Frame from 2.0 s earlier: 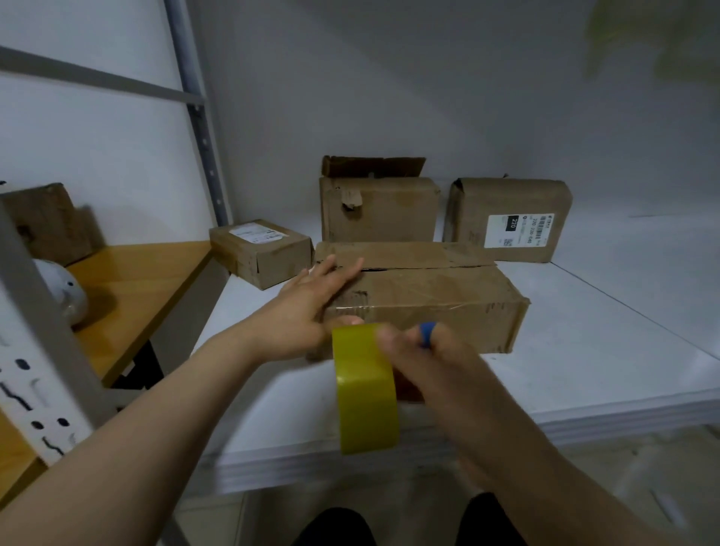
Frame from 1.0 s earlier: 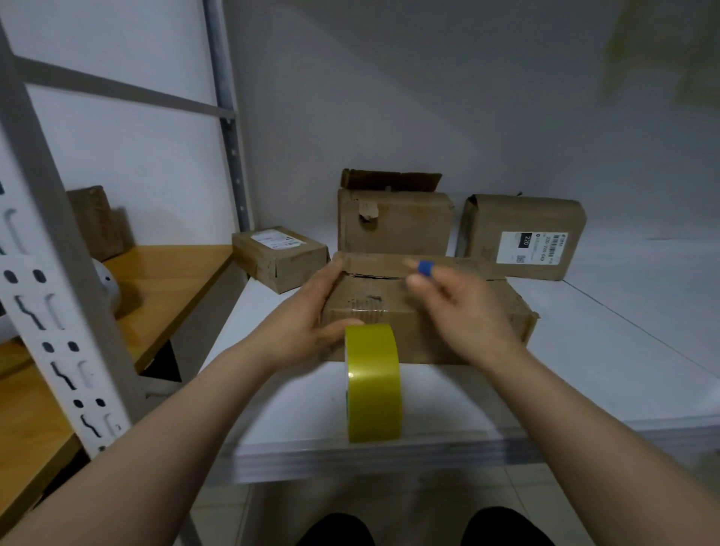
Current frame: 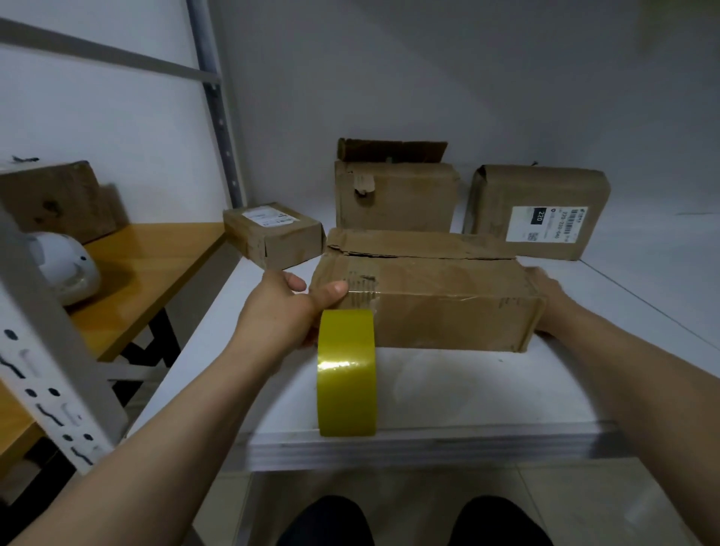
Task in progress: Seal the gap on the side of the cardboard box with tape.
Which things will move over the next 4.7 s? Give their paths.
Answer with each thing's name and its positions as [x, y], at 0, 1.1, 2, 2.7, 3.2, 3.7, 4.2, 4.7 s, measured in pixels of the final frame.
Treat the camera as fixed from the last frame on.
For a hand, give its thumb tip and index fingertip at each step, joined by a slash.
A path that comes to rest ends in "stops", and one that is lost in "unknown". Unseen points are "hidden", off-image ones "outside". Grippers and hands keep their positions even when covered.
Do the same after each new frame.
yellow tape roll: [347, 373] [347, 373] [356, 380] [340, 431] [352, 436] [367, 431] [370, 436] [378, 449]
black-handled scissors: hidden [576, 325] [336, 269] [342, 270] [349, 265] [442, 298] [455, 360] [442, 366]
left hand: [343, 278]/[306, 287] [354, 293]/[364, 318] [373, 306]/[374, 326] [370, 373]/[375, 383] [385, 359]/[382, 378] [370, 372]/[376, 374] [376, 381]/[377, 379] [380, 385]/[384, 378]
right hand: [501, 293]/[502, 280] [579, 330]/[585, 327] [354, 298]/[349, 258] [351, 306]/[348, 256] [354, 293]/[352, 251] [460, 299]/[430, 309] [476, 355]/[439, 379] [467, 363]/[431, 383]

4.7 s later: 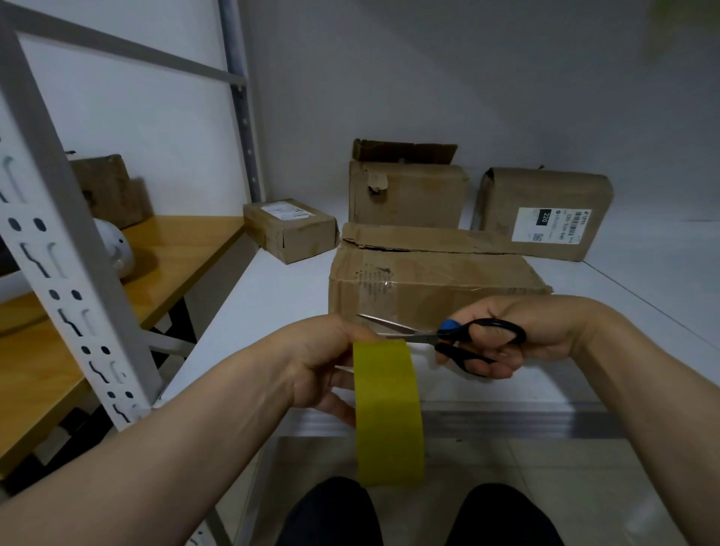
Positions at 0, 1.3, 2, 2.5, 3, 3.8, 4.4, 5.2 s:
yellow tape roll: [388, 413] [373, 419] [376, 431] [380, 436] [389, 442] [396, 445] [400, 448] [424, 436]
black-handled scissors: [448, 339] [450, 348] [610, 358] [623, 326] [594, 327] [606, 328] stops
left hand: [390, 360]/[394, 356] [396, 366]/[394, 364] [401, 372]/[401, 369] [401, 367]/[405, 376] [405, 366]/[400, 373] [408, 365]/[403, 372] [406, 366]/[414, 386] [414, 356]/[412, 367]
right hand: [470, 336]/[437, 361] [464, 356]/[430, 367] [637, 401]/[605, 366] [609, 354]/[641, 323] [588, 341]/[599, 328] [392, 352]/[390, 363] [422, 332]/[419, 249] [416, 314]/[446, 339]

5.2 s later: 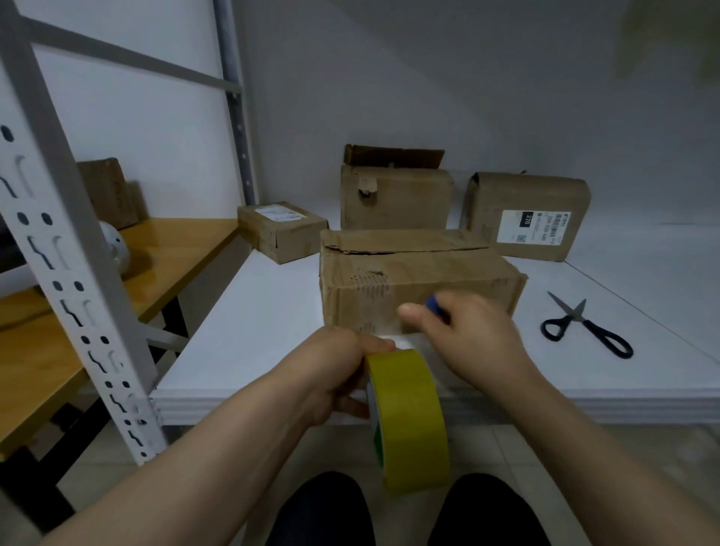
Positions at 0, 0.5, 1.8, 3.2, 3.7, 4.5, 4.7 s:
yellow tape roll: [407, 420] [406, 415] [411, 410] [399, 262] [394, 264] [392, 276] [397, 277]
long cardboard box with flap gap: [419, 283] [419, 283] [419, 280] [447, 240] [452, 244] [447, 243] [444, 238]
left hand: [398, 345]/[397, 356] [390, 353]/[392, 358] [352, 316]/[349, 240] [369, 182]/[366, 232] [361, 177]/[369, 200] [413, 202]/[410, 185] [389, 198]/[378, 140]
right hand: [401, 307]/[429, 331] [405, 309]/[403, 348] [388, 359]/[401, 298] [389, 247]/[422, 171] [389, 246]/[394, 193] [379, 255]/[379, 222] [382, 256]/[391, 214]

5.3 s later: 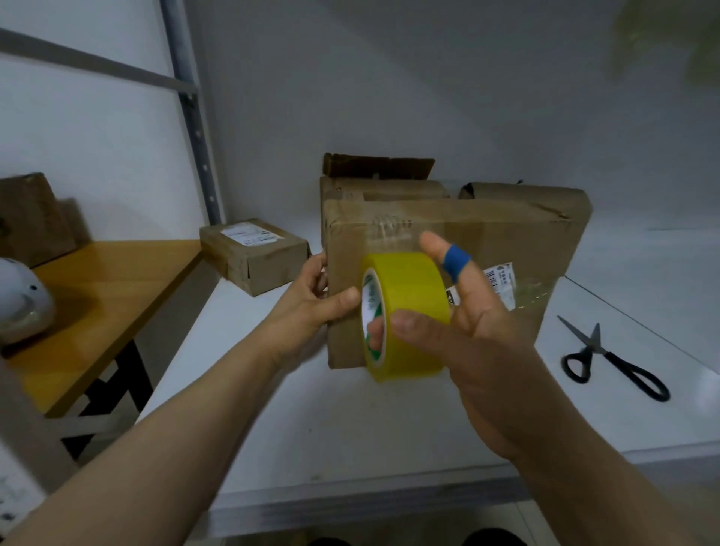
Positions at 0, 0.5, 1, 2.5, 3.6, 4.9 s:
yellow tape roll: [405, 315] [447, 364] [484, 469] [463, 510] [468, 506] [414, 183]
long cardboard box with flap gap: [450, 278] [450, 260] [448, 250] [464, 336] [468, 354] [439, 257]
left hand: [369, 295]/[351, 261] [370, 236]/[354, 258] [366, 215]/[378, 265] [362, 270]/[351, 355] [365, 406]/[355, 277] [387, 286]/[334, 169]
right hand: [385, 321]/[417, 234] [457, 322]/[465, 230] [503, 364]/[491, 293] [416, 408]/[412, 360] [423, 401]/[405, 414] [411, 108]/[420, 105]

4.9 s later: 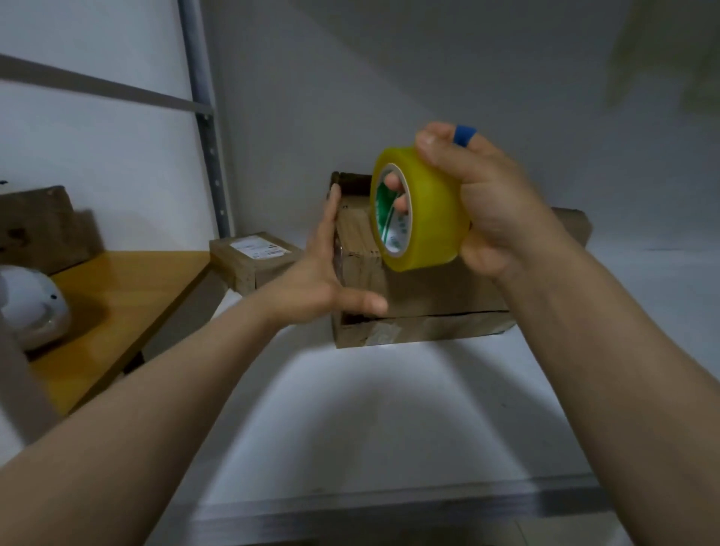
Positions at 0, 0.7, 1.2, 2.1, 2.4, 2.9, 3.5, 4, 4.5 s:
yellow tape roll: [417, 208] [409, 201] [404, 174] [364, 249] [379, 242] [421, 281] [430, 341] [435, 348] [437, 352]
long cardboard box with flap gap: [441, 277] [437, 275] [459, 323] [459, 359] [461, 357] [460, 360] [472, 367] [472, 370] [473, 375]
left hand: [391, 304]/[342, 191] [376, 287]/[342, 213] [388, 295]/[351, 232] [398, 337]/[375, 294] [397, 342]/[366, 293] [394, 337]/[361, 298] [380, 355]/[382, 287] [380, 343]/[401, 307] [383, 402]/[421, 329]
right hand: [416, 141]/[424, 137] [406, 136]/[408, 146] [390, 126]/[415, 99] [357, 218]/[373, 202] [373, 189]/[393, 181] [418, 211]/[427, 206] [442, 286]/[436, 250] [469, 345]/[458, 271] [457, 358]/[464, 271]

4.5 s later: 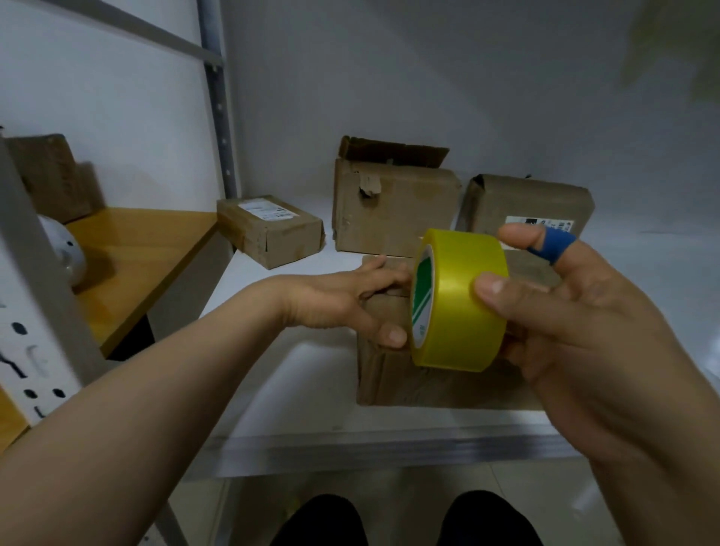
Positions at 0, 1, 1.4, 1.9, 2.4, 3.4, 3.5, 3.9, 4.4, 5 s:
yellow tape roll: [459, 301] [462, 409] [448, 435] [378, 388] [378, 388] [378, 369] [377, 368] [371, 361] stops
long cardboard box with flap gap: [481, 331] [502, 340] [508, 337] [494, 327] [478, 316] [503, 328] stops
black-handled scissors: [628, 353] [628, 353] [628, 353] [628, 353] [628, 353] [628, 353] [628, 353] [611, 342] [669, 297] [401, 248]
left hand: [402, 349]/[436, 287] [438, 278]/[446, 282] [434, 293]/[449, 312] [394, 275]/[399, 248] [380, 268]/[379, 246] [422, 275]/[394, 345] [429, 278]/[402, 341] [432, 308]/[428, 318] [438, 308]/[424, 317] [419, 302]/[420, 277]
right hand: [491, 294]/[494, 222] [577, 535]/[499, 342] [517, 394]/[489, 330] [426, 277]/[420, 293] [411, 259]/[408, 252] [500, 223]/[493, 233] [568, 251]/[562, 259] [584, 333]/[616, 354] [660, 306]/[685, 315] [386, 257]/[383, 257]

